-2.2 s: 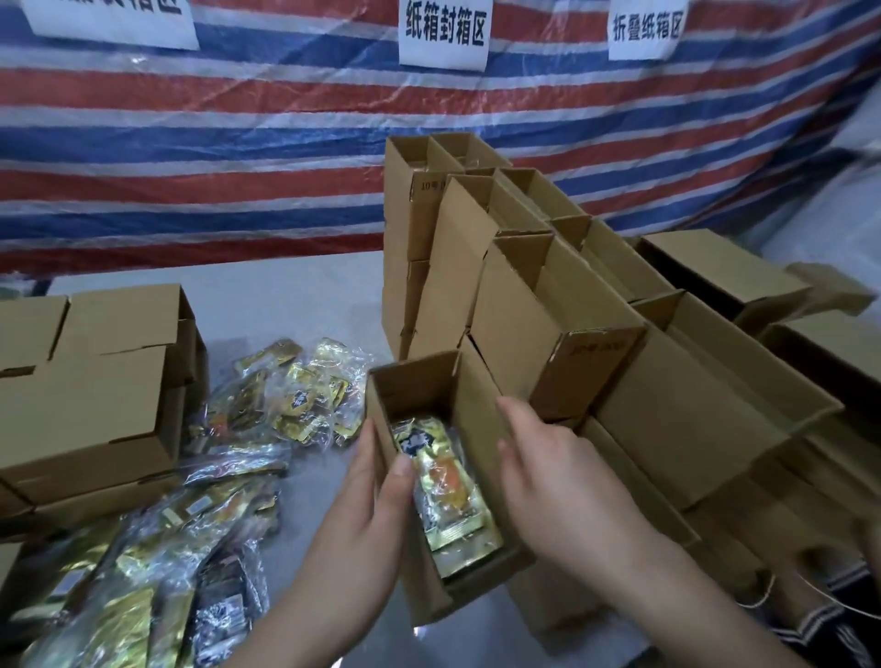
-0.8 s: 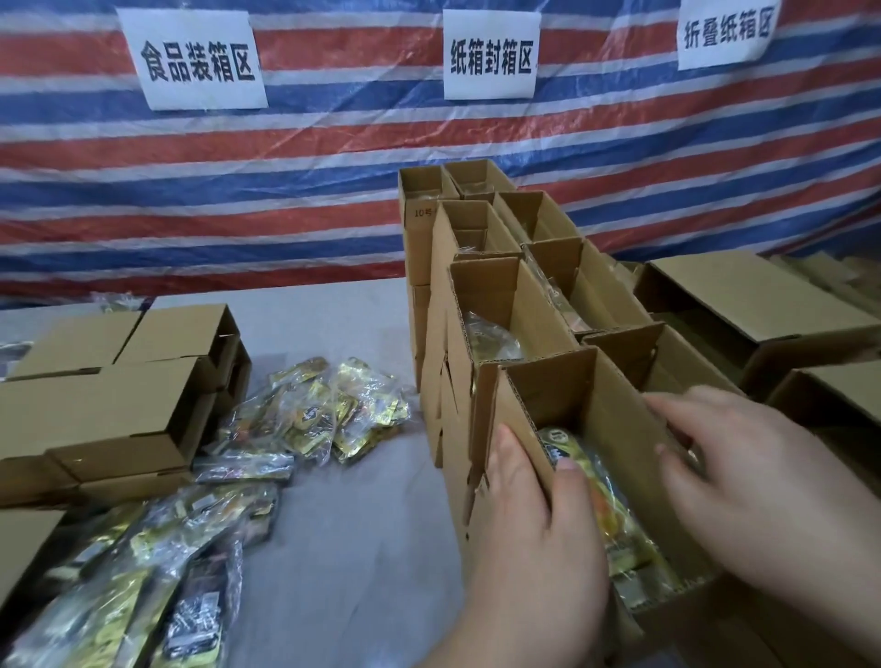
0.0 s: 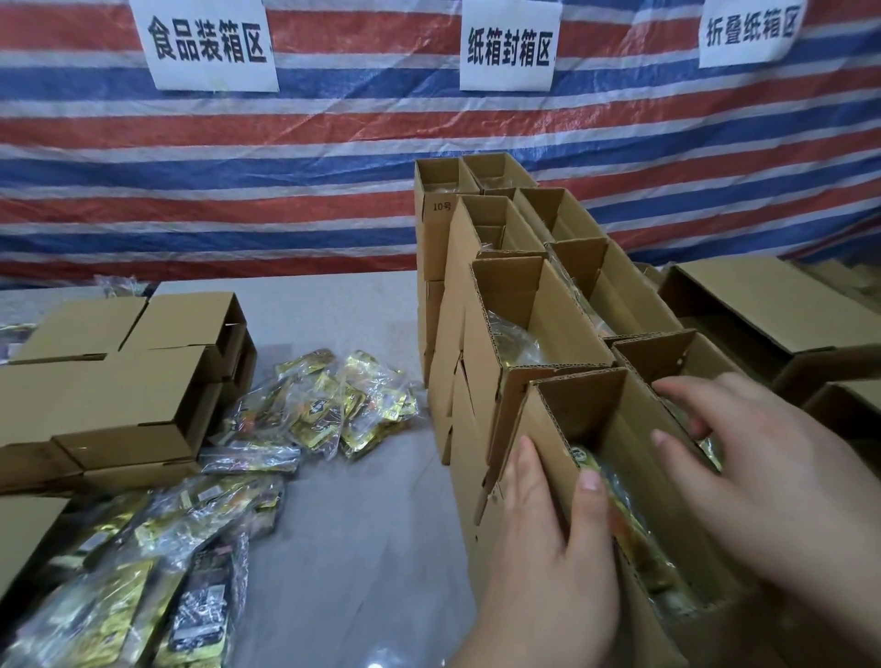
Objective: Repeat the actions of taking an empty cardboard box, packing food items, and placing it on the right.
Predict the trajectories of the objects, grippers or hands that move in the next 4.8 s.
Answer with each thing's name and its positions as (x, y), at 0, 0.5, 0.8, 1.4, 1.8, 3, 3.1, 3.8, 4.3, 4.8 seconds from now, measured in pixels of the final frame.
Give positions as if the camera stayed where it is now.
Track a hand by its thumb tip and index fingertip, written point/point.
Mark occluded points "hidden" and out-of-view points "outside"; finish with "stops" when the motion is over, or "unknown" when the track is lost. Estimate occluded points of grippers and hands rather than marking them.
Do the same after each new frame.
open cardboard box with snack packs: (633, 521) (623, 527) (600, 524) (626, 533) (633, 525) (629, 521) (626, 516) (616, 521) (609, 522) (605, 523)
left hand: (579, 459)/(516, 415) (546, 467)/(493, 419) (513, 467)/(472, 408) (546, 508)/(510, 468) (562, 491)/(522, 449) outside/(537, 465) outside/(552, 461) outside/(502, 466) unknown
right hand: (647, 461)/(641, 407) (602, 431)/(606, 387) (531, 436)/(534, 375) (647, 436)/(632, 384) (659, 417)/(646, 370) (660, 422)/(658, 389) (658, 420)/(660, 386) (612, 423)/(632, 375) (600, 429)/(611, 377) (594, 413)/(619, 367)

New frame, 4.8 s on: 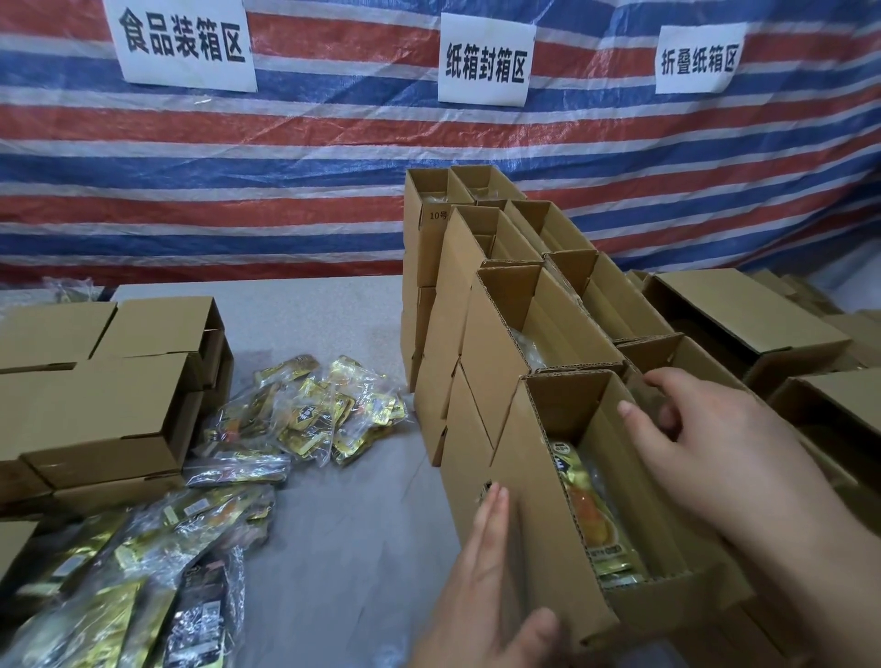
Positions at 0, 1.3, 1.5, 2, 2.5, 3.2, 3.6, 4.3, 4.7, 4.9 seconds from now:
open cardboard box with snack packs: (606, 510) (633, 537) (630, 535) (617, 532) (547, 503) stops
small brown cardboard box: (110, 417) (110, 417) (110, 417) (110, 417) (110, 417) (92, 406) (99, 411) (196, 378) (285, 585) (292, 602)
left hand: (587, 639)/(510, 474) (548, 534)/(487, 501) (545, 538)/(485, 505) (515, 529)/(462, 497) (288, 485)/(282, 466) (177, 412)/(126, 381) (153, 420)/(137, 389) (188, 313)/(193, 320) (289, 529)/(289, 538) (294, 551)/(297, 559)
right hand: (617, 408)/(630, 367) (638, 408)/(623, 378) (624, 410)/(624, 372) (588, 392)/(592, 345) (301, 377)/(334, 356) (149, 379)/(156, 335) (184, 387)/(190, 345) (243, 330)/(259, 324) (330, 542)/(343, 530) (338, 563)/(348, 552)

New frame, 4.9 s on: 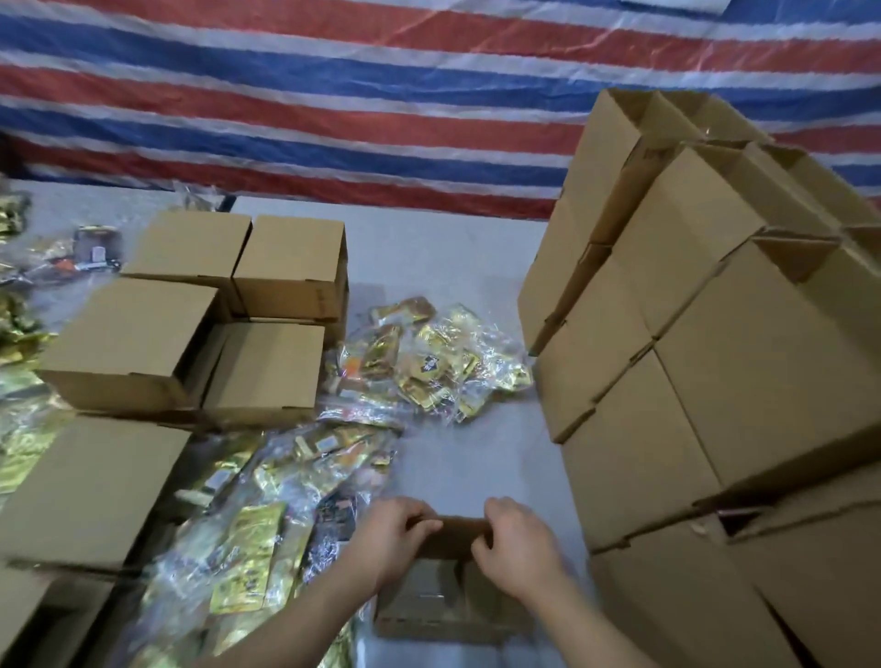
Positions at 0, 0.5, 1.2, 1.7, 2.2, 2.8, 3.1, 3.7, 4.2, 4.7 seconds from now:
clear bag of gold snack packets: (330, 452) (330, 452) (348, 449) (354, 450) (355, 433) (458, 333) (495, 331) (541, 464) (449, 594) (445, 605)
left hand: (439, 519)/(439, 525) (444, 516)/(443, 523) (356, 471)/(342, 428) (359, 466)/(322, 421) (355, 449)/(343, 441) (431, 303)/(448, 327) (463, 323)/(458, 286) (419, 513)/(418, 486) (414, 517)/(415, 545) (416, 524)/(421, 547)
right hand: (478, 538)/(486, 527) (484, 537)/(492, 526) (482, 494)/(498, 475) (489, 483)/(499, 483) (482, 469)/(490, 489) (473, 292)/(403, 318) (468, 316)/(441, 308) (517, 471)/(496, 441) (462, 611)/(454, 600) (456, 600)/(463, 601)

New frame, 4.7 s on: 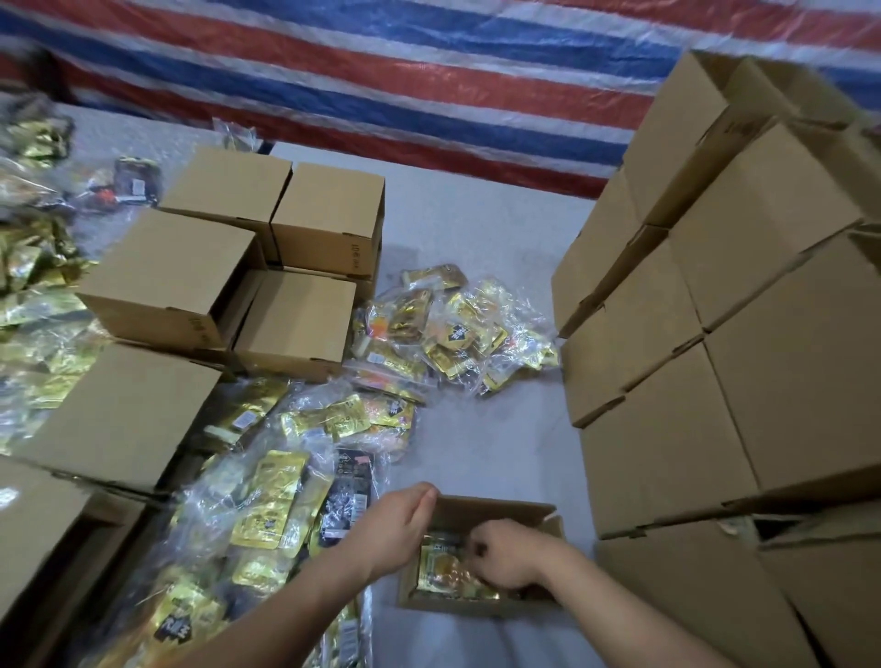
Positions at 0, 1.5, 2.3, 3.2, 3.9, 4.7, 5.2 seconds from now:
clear bag of gold snack packets: (271, 499) (272, 504) (280, 482) hidden (827, 532) (460, 572) (473, 578)
left hand: (434, 488)/(435, 510) (329, 512)/(274, 466) (318, 504)/(288, 479) (598, 360)/(532, 268) (436, 498)/(442, 508) (435, 498)/(437, 519) (439, 506)/(443, 524)
right hand: (465, 564)/(471, 566) (465, 463)/(454, 480) (470, 463)/(457, 476) (580, 312)/(521, 291) (611, 439)/(578, 409) (457, 589)/(448, 536) (442, 578)/(446, 583)

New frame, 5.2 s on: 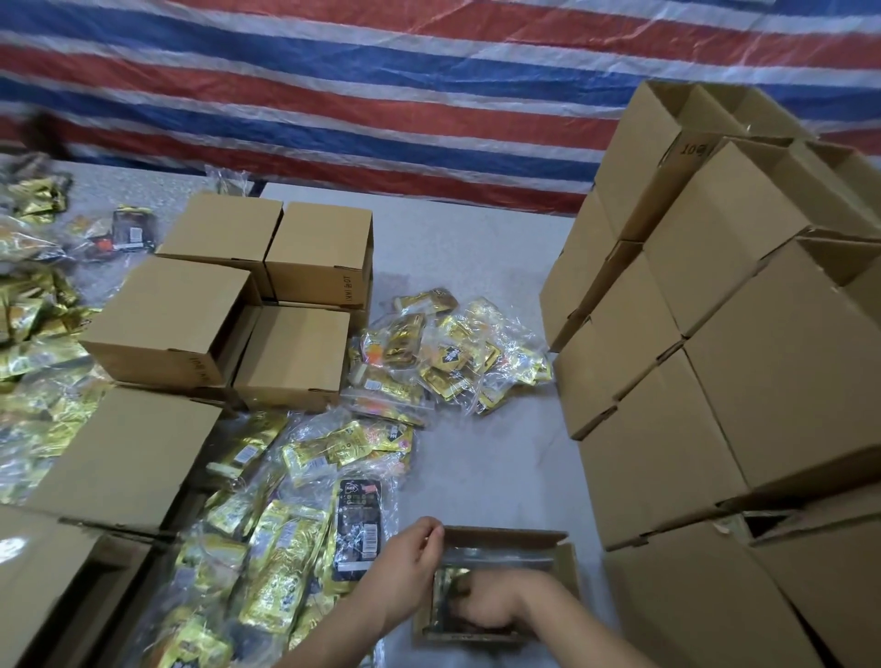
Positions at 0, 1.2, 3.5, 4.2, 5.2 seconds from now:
small brown cardboard box: (496, 585) (496, 594) hidden (539, 303) (543, 309)
clear bag of gold snack packets: (475, 592) (455, 603) hidden (538, 276) (534, 286)
bunch of bagged gold snack packets: (482, 355) (482, 355) hidden (477, 433) (476, 440)
right hand: (450, 600)/(454, 606) (465, 594)/(479, 592) unknown

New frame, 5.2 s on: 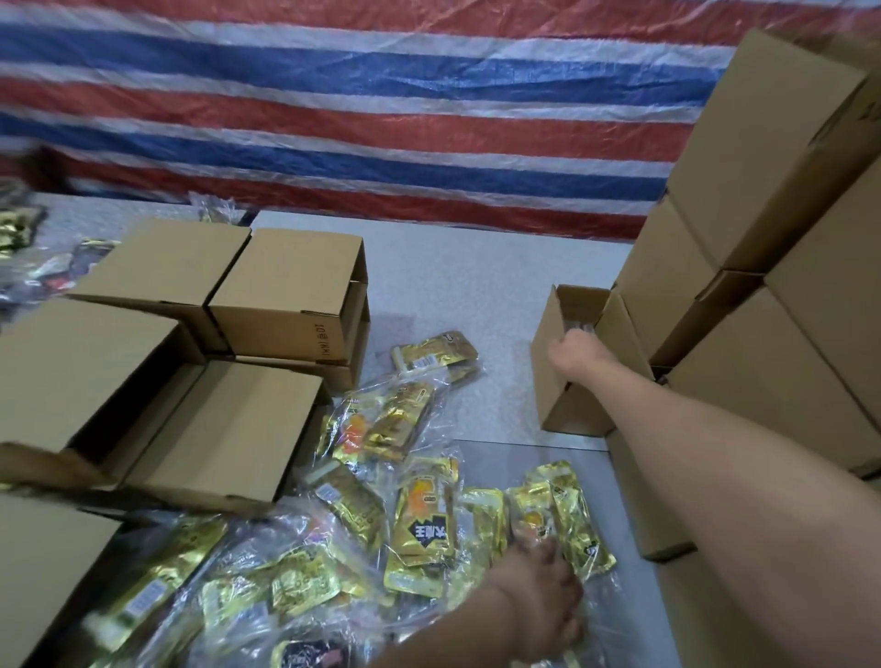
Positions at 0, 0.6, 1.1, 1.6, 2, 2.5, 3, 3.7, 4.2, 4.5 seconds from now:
small brown cardboard box: (80, 388) (80, 388) (80, 388) (99, 388) (141, 429) (393, 478) outside outside stops
clear snack bag with black packet: (310, 654) (310, 654) (310, 654) (310, 654) (310, 654) (310, 654) (310, 654) outside outside (323, 636)
left hand: (579, 609)/(564, 569) (453, 446)/(442, 446) (155, 428)/(157, 451) (108, 429)/(74, 364) outside/(42, 329) (261, 371)/(315, 378) outside outside/(281, 646) outside/(283, 632) outside/(297, 654)
right hand: (555, 338)/(564, 348) (566, 287)/(573, 305) (379, 385)/(390, 413) (370, 460)/(379, 439) (269, 357)/(303, 281) (444, 350)/(439, 349) outside outside outside outside

